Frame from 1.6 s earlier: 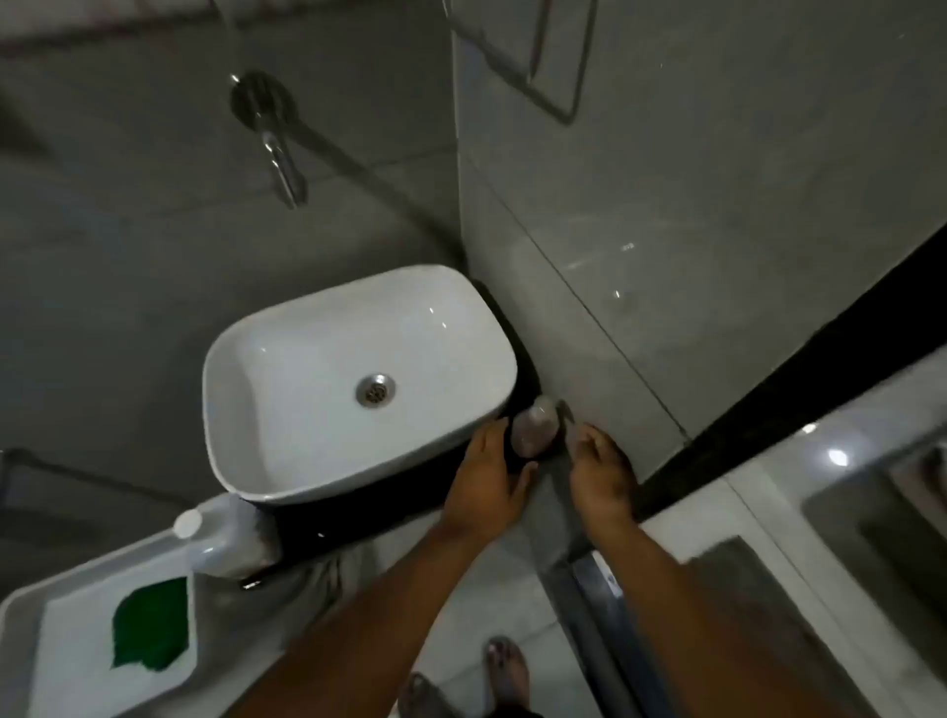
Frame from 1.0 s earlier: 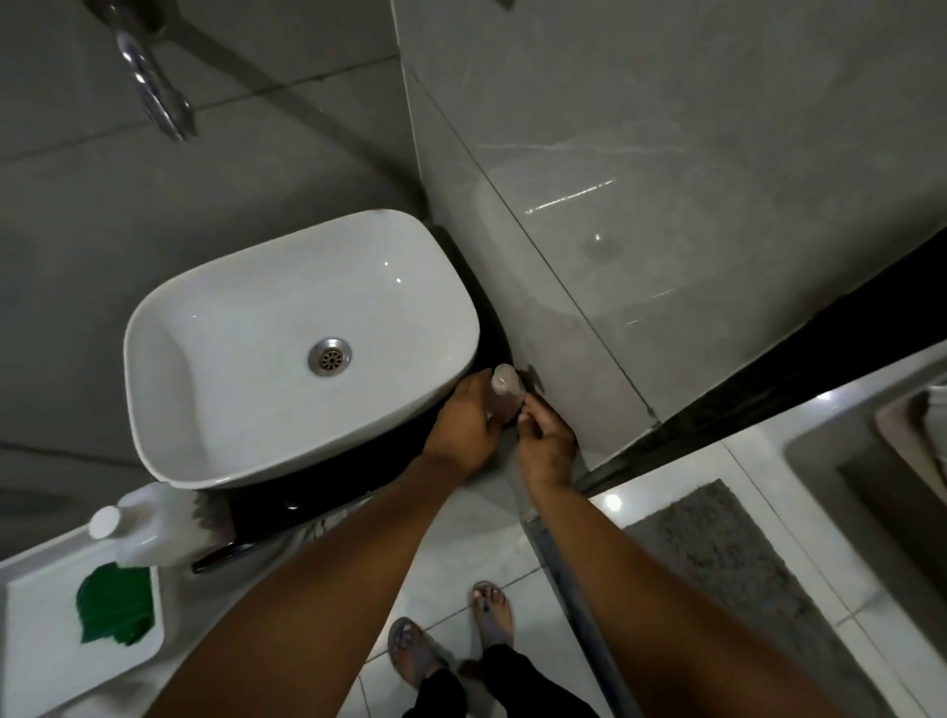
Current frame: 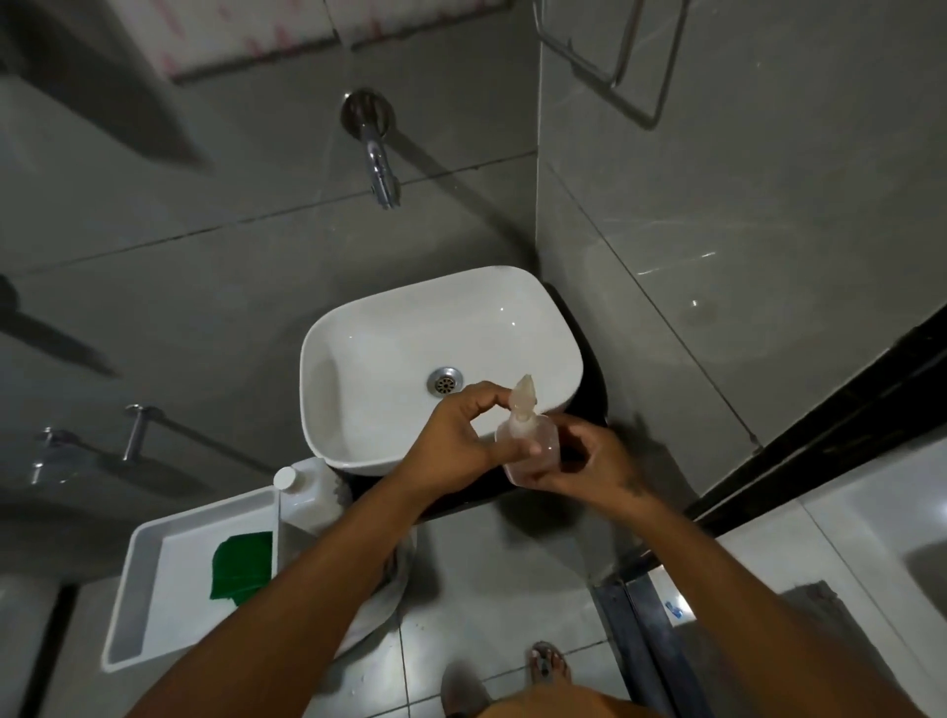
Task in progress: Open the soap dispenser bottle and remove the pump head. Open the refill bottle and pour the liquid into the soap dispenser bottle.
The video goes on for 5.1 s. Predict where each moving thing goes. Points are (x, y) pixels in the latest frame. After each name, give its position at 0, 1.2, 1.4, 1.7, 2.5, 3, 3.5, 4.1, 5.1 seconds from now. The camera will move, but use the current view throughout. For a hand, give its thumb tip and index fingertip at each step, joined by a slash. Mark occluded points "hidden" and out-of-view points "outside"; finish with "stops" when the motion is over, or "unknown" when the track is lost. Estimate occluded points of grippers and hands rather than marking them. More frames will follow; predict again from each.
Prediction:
pink soap dispenser bottle: (530, 452) (552, 468) (557, 465) (553, 463) (563, 459) (575, 446) (586, 432) (591, 434) (574, 441)
white pump head with tube: (522, 403) (435, 485) (437, 483) stops
left hand: (538, 442)/(529, 407) (451, 480)/(436, 480) (447, 472)/(446, 482) (442, 468)/(452, 487) (519, 490)/(508, 481) (564, 468)/(564, 444) (573, 457)/(579, 440) (575, 462)/(575, 445) (313, 531)/(291, 474)
right hand: (521, 480)/(530, 421) (556, 506)/(558, 448) (565, 502)/(565, 447) (561, 499)/(562, 444) (571, 498)/(573, 447) (582, 471)/(591, 416) (609, 447)/(610, 419) (609, 455)/(614, 427) (329, 503)/(339, 497)

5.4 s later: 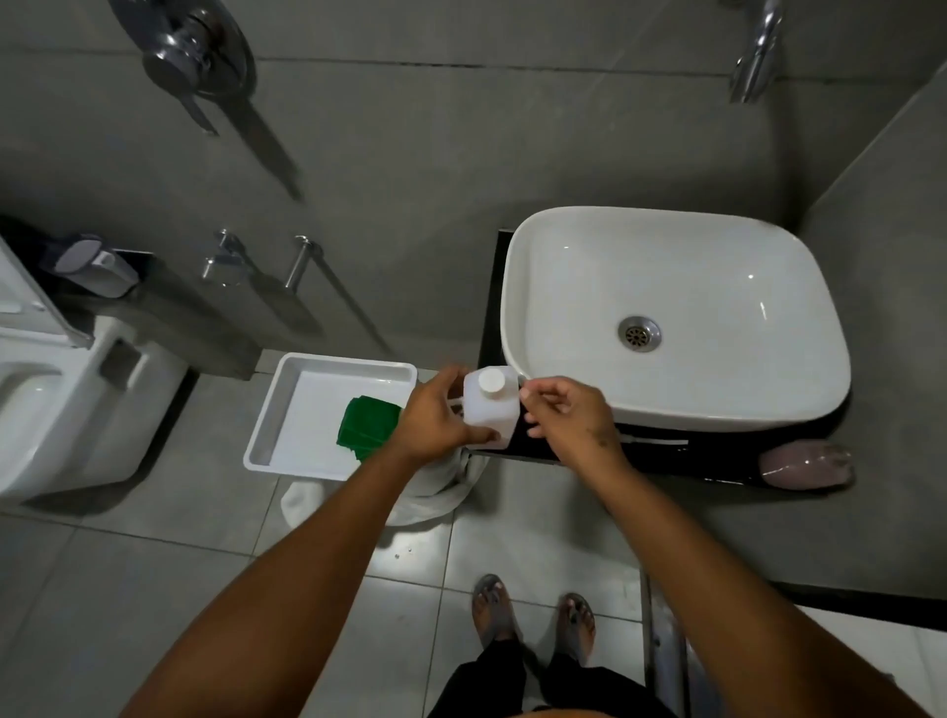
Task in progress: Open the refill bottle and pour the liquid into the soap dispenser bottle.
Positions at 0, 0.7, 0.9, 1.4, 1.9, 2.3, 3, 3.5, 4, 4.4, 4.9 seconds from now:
pink soap dispenser bottle: (803, 465) (803, 465) (803, 465) (803, 465) (803, 465) (803, 465) (803, 465) (813, 466) (823, 462) (804, 450) (799, 437)
white refill bottle: (490, 407) (527, 405) (526, 404) (532, 406) (532, 410) (488, 429) (475, 454) (552, 441) (602, 418) (657, 347) (642, 336)
small white bottle cap: (491, 380) (545, 362) (547, 364) (555, 367) (570, 393) (578, 408) (534, 423) (549, 428) (569, 434) (592, 442) (592, 442)
left hand: (496, 438)/(475, 382) (539, 432)/(509, 364) (539, 430)/(508, 368) (549, 434)/(513, 368) (545, 437)/(514, 371) (502, 463)/(468, 403) (485, 490)/(454, 424) (562, 489)/(548, 429) (608, 470)/(608, 397) (634, 397)/(669, 295) (610, 379)/(671, 286)
right hand: (526, 392)/(523, 393) (524, 368)/(528, 334) (543, 387)/(513, 343) (561, 409)/(517, 349) (553, 387)/(524, 367) (561, 429)/(574, 413) (539, 436)/(544, 429) (751, 471)/(827, 494) (761, 461)/(827, 447) (724, 483)/(787, 408) (714, 469)/(769, 376)

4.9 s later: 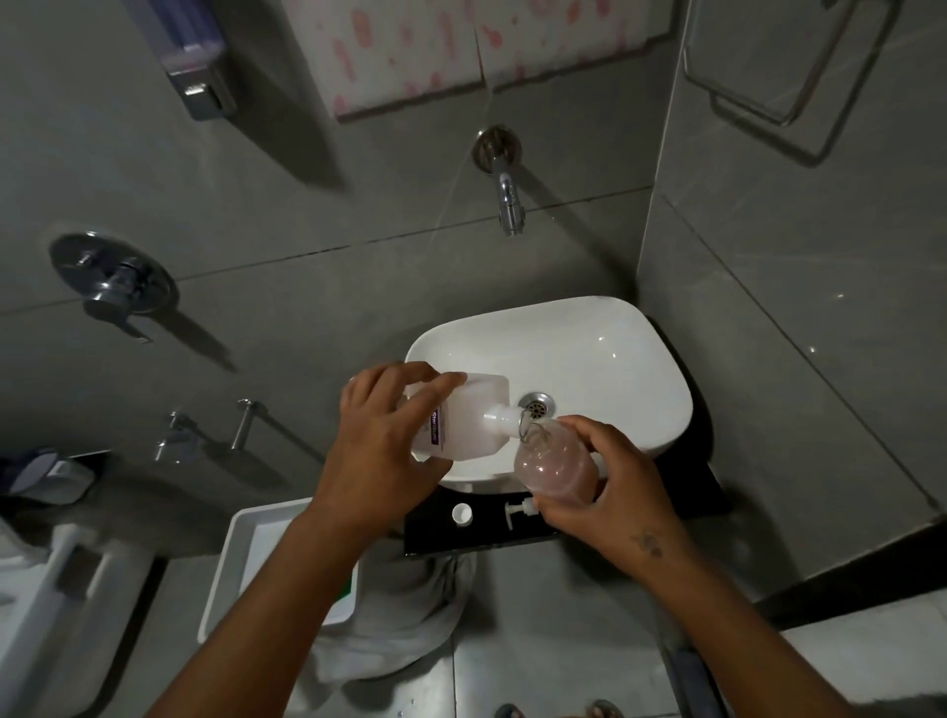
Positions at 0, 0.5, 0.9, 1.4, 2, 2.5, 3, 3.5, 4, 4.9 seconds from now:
pink soap dispenser bottle: (556, 462) (560, 464) (563, 462) (561, 454) (562, 444) (564, 444) (566, 444) (566, 443) (566, 443) (574, 442)
white refill bottle: (456, 416) (448, 412) (451, 407) (449, 397) (447, 382) (443, 376) (444, 374) (444, 373) (446, 374) (416, 431)
left hand: (445, 456)/(450, 377) (442, 451)/(453, 375) (444, 446)/(455, 371) (443, 439)/(455, 365) (442, 424)/(457, 351) (440, 419)/(453, 349) (439, 416)/(454, 348) (437, 414)/(453, 346) (442, 414)/(458, 347) (457, 463)/(399, 424)
right hand: (533, 506)/(556, 420) (531, 507)/(557, 420) (536, 504)/(558, 419) (535, 495)/(557, 415) (537, 483)/(560, 408) (541, 482)/(559, 412) (542, 483)/(562, 412) (541, 481)/(563, 411) (544, 484)/(563, 409) (559, 483)/(583, 417)

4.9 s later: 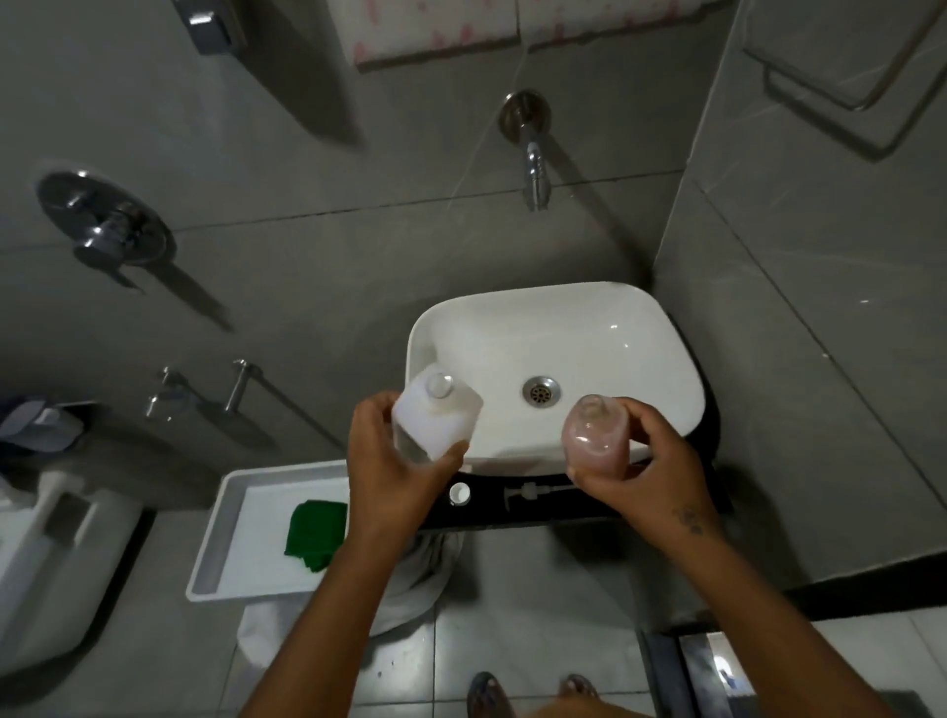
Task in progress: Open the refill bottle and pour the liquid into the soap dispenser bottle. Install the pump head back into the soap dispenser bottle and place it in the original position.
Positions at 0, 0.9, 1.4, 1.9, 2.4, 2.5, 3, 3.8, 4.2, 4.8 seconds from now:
pink soap dispenser bottle: (596, 438) (604, 454) (623, 470) (662, 478) (643, 480) (635, 476) (611, 477) (615, 444) (622, 429) (619, 433)
white pump head with tube: (530, 491) (530, 491) (530, 491) (554, 508) (518, 487) (525, 464) (552, 423) (624, 390) (633, 365) (624, 379)
white refill bottle: (435, 417) (399, 476) stops
left hand: (465, 447)/(408, 404) (443, 491)/(377, 481) (537, 542)/(528, 498) (528, 532)/(540, 511) (507, 513)/(515, 484) (515, 484)/(523, 457) (526, 420)/(553, 409) (625, 426)/(629, 372) (635, 408)/(618, 360) (629, 413)/(624, 351)
right hand: (570, 476)/(600, 410) (572, 496)/(605, 430) (593, 504)/(629, 444) (634, 508)/(671, 446) (620, 511)/(654, 450) (612, 509)/(645, 447) (592, 513)/(619, 444) (590, 470)/(629, 420) (594, 456)/(634, 399) (590, 458)/(633, 397)

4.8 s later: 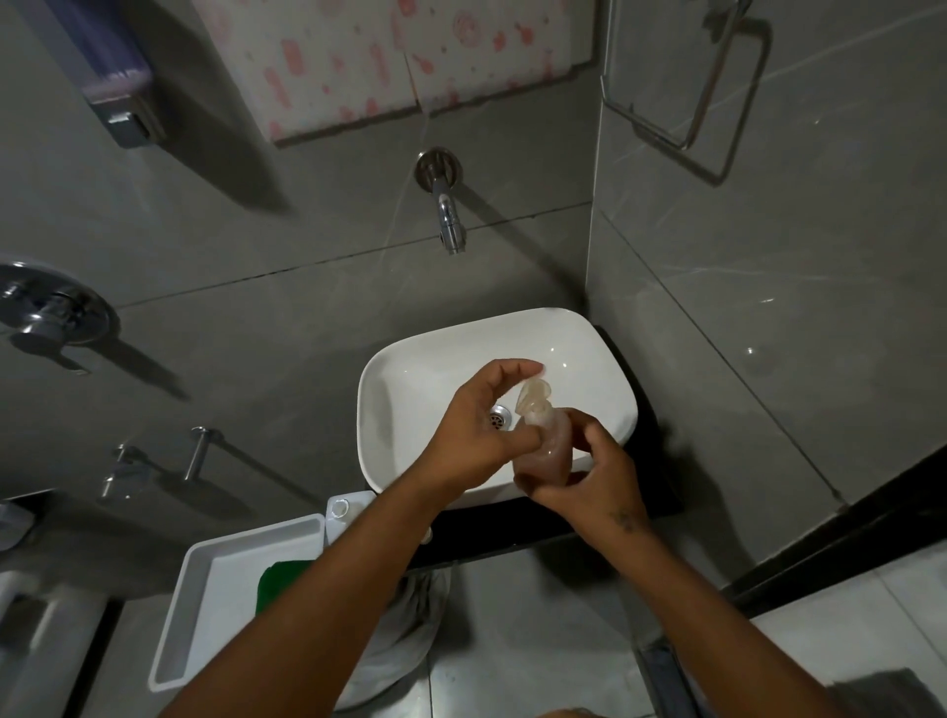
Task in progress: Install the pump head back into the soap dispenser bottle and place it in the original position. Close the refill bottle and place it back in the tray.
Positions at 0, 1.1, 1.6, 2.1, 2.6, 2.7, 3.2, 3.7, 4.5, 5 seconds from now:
pink soap dispenser bottle: (545, 450) (540, 469) (590, 483) (632, 495) (633, 498) (634, 494) (632, 487) (640, 489) stops
white pump head with tube: (534, 400) (522, 407) (573, 433) (641, 470) (645, 473) (646, 469) (652, 458) stops
white refill bottle: (348, 514) (348, 514) (348, 514) (348, 514) (348, 514) (348, 514) (348, 514) (348, 514) (348, 514) (373, 534)
left hand: (543, 430)/(533, 374) (516, 454)/(539, 399) (578, 498)/(588, 443) (641, 498)/(634, 473) (647, 500)/(626, 467) (654, 493)/(634, 464) (653, 483)/(648, 453) (631, 519)/(615, 475) (387, 534)/(334, 536) (392, 565)/(353, 522)
right hand: (515, 477)/(548, 415) (541, 500)/(544, 427) (617, 480)/(596, 457) (660, 484)/(650, 485) (659, 496)/(658, 484) (660, 492)/(660, 482) (648, 467)/(659, 445) (658, 506)/(681, 484) (406, 551)/(431, 526) (429, 538)/(421, 502)

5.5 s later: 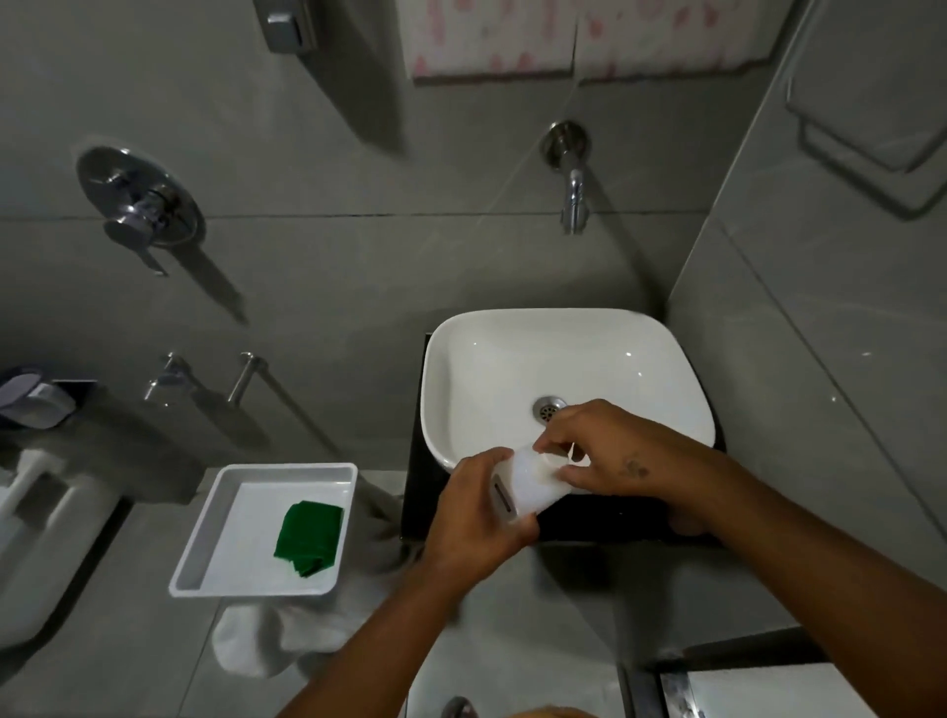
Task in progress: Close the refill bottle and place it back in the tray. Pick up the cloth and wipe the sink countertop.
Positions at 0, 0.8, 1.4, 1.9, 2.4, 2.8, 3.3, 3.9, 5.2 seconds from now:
white refill bottle: (527, 484) (544, 474) (537, 471) (553, 471) (503, 492) (283, 525) (203, 529) (211, 535) (211, 535)
small white bottle cap: (559, 460) (560, 449) (560, 440) (580, 441) (508, 458) (269, 502) (184, 514) stops
green cloth: (309, 536) (309, 536) (309, 536) (309, 536) (309, 536) (309, 536) (309, 536) (298, 542) (443, 527)
left hand: (538, 523)/(513, 459) (566, 512)/(538, 447) (562, 511)/(524, 450) (582, 507)/(536, 447) (504, 517)/(476, 467) (265, 557)/(254, 522) (192, 545)/(176, 533) (221, 582)/(206, 568) (368, 471)/(347, 436)
right hand: (559, 472)/(552, 467) (557, 453)/(599, 441) (553, 460)/(545, 423) (572, 457)/(568, 426) (541, 454)/(519, 459) (305, 496)/(298, 493) (216, 507)/(216, 504) (276, 514)/(284, 504) (449, 558)/(430, 511)

